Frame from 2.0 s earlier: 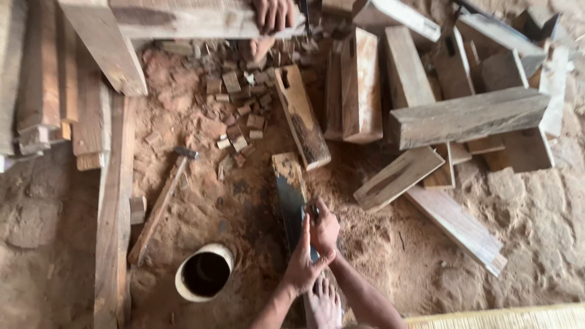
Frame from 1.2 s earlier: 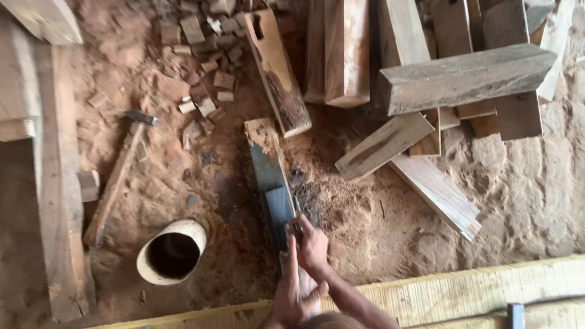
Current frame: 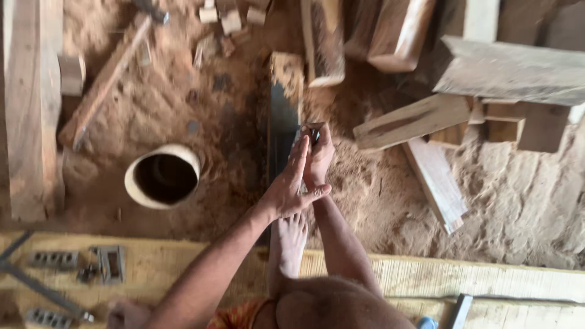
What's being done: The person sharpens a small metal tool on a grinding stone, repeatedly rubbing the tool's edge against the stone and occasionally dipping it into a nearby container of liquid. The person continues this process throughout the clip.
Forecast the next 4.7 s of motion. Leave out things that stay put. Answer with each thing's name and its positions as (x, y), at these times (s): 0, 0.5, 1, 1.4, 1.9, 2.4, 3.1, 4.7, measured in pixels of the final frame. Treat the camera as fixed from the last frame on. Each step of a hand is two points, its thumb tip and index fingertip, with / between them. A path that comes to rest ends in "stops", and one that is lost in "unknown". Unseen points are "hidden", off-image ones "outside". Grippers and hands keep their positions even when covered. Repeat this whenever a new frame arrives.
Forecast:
small metal blade holder with blade: (310, 138) (314, 131) (318, 136) (317, 142) (320, 139) (295, 133) hidden (312, 147)
left hand: (329, 193)/(302, 137) (338, 181)/(307, 126) (344, 183)/(310, 131) (342, 198)/(309, 145) (341, 194)/(310, 141) (179, 132)/(164, 100) outside unknown
right hand: (308, 124)/(307, 122) (312, 121)/(307, 123) (315, 126)/(309, 124) (308, 142)/(305, 137) (306, 131)/(307, 123) (305, 127)/(308, 112) (206, 142)/(195, 134) (313, 155)/(319, 128)

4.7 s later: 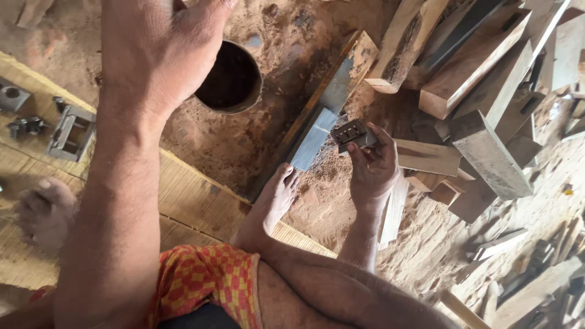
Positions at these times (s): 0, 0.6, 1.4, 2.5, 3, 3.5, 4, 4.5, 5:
small metal blade holder with blade: (353, 136) (366, 147) (347, 141) (322, 153) (317, 153) (298, 161) (276, 159) (274, 158) (286, 167)
right hand: (350, 144)/(370, 125) (358, 155)/(380, 150) (352, 155)/(363, 145) (331, 158)/(338, 144) (320, 164)/(326, 139) (301, 171)/(311, 138) (300, 166)/(299, 140) (302, 154)/(296, 140) (288, 154)/(281, 154)

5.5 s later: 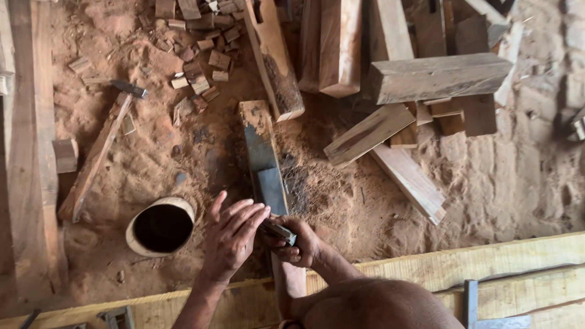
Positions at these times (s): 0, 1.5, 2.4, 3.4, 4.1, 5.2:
small metal blade holder with blade: (279, 233) (283, 226) (285, 230) (286, 230) (290, 230) (305, 213)
left hand: (257, 220)/(268, 209) (260, 214)/(268, 205) (268, 220)/(271, 200) (268, 220)/(276, 206) (278, 223)/(286, 213) (285, 215)/(296, 205)
right hand: (276, 219)/(276, 234) (285, 213)/(282, 232) (285, 231)/(299, 251) (282, 222)/(280, 237) (288, 213)/(294, 236) (307, 191)/(303, 207)

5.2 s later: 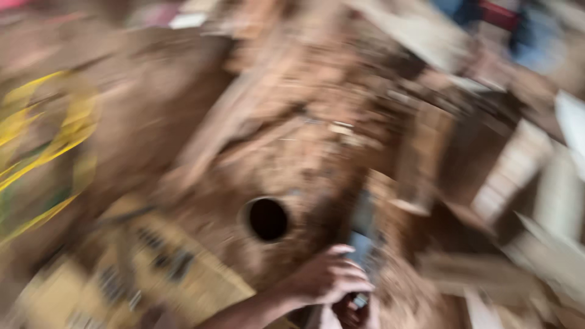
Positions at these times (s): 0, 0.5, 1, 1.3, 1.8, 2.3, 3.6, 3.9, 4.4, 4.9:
small metal blade holder with blade: (359, 300) (373, 299) (386, 298) (394, 297) (388, 295) (386, 295) (368, 265) (359, 266) (360, 263) (360, 259)
blue-grey rectangular sharpening stone: (360, 250) (360, 250) (360, 250) (360, 250) (355, 250) (347, 256) (350, 256) stops
left hand: (347, 287)/(364, 288) (177, 288)/(168, 286) (362, 265)/(368, 262) (354, 273)/(351, 247) (351, 275)/(343, 242) (334, 264)/(331, 244) (328, 285)/(328, 264) (324, 283)/(329, 267) (329, 281)/(334, 270) (329, 301)/(344, 266)

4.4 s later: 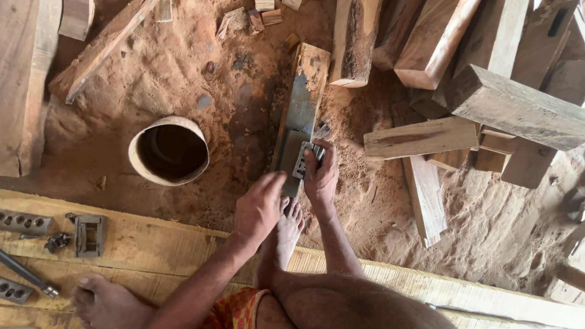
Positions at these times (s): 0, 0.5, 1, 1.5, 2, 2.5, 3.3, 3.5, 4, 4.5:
small metal blade holder with blade: (308, 161) (307, 157) (315, 154) (311, 162) (304, 164) (303, 161) (293, 179) (306, 155) (308, 150) (313, 146)
left hand: (279, 190)/(283, 176) (284, 208)/(292, 169) (295, 210)/(296, 170) (298, 222)/(297, 169) (299, 217)/(289, 163) (291, 216)/(286, 165) (281, 241)/(280, 182) (286, 218)/(280, 169) (281, 215)/(285, 169) (288, 212)/(290, 161)
right hand: (310, 148)/(315, 140) (306, 145)/(314, 141) (310, 144)/(315, 142) (311, 148)/(313, 150) (302, 151)/(304, 152) (299, 150)/(302, 150) (293, 159)/(302, 155) (303, 141)/(307, 141) (304, 139)/(311, 135) (310, 134)/(317, 132)

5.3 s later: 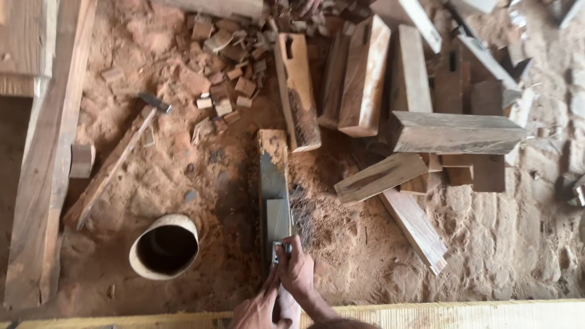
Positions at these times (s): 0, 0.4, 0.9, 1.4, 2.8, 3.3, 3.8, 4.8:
small metal blade holder with blade: (281, 252) (292, 227) (292, 234) (292, 231) (296, 210) (299, 217) (299, 226) (303, 225)
left hand: (287, 308)/(275, 255) (288, 284)/(280, 231) (291, 293)/(279, 249) (289, 281)/(283, 240) (299, 267)/(281, 223) (299, 285)/(282, 230) (297, 290)/(282, 237) (300, 290)/(286, 234)
right hand: (279, 229)/(285, 224) (284, 211)/(293, 201) (288, 219)/(294, 210) (286, 218)/(293, 212) (290, 201)/(297, 197) (291, 208)/(297, 207) (292, 211)/(298, 213) (295, 210)/(297, 219)

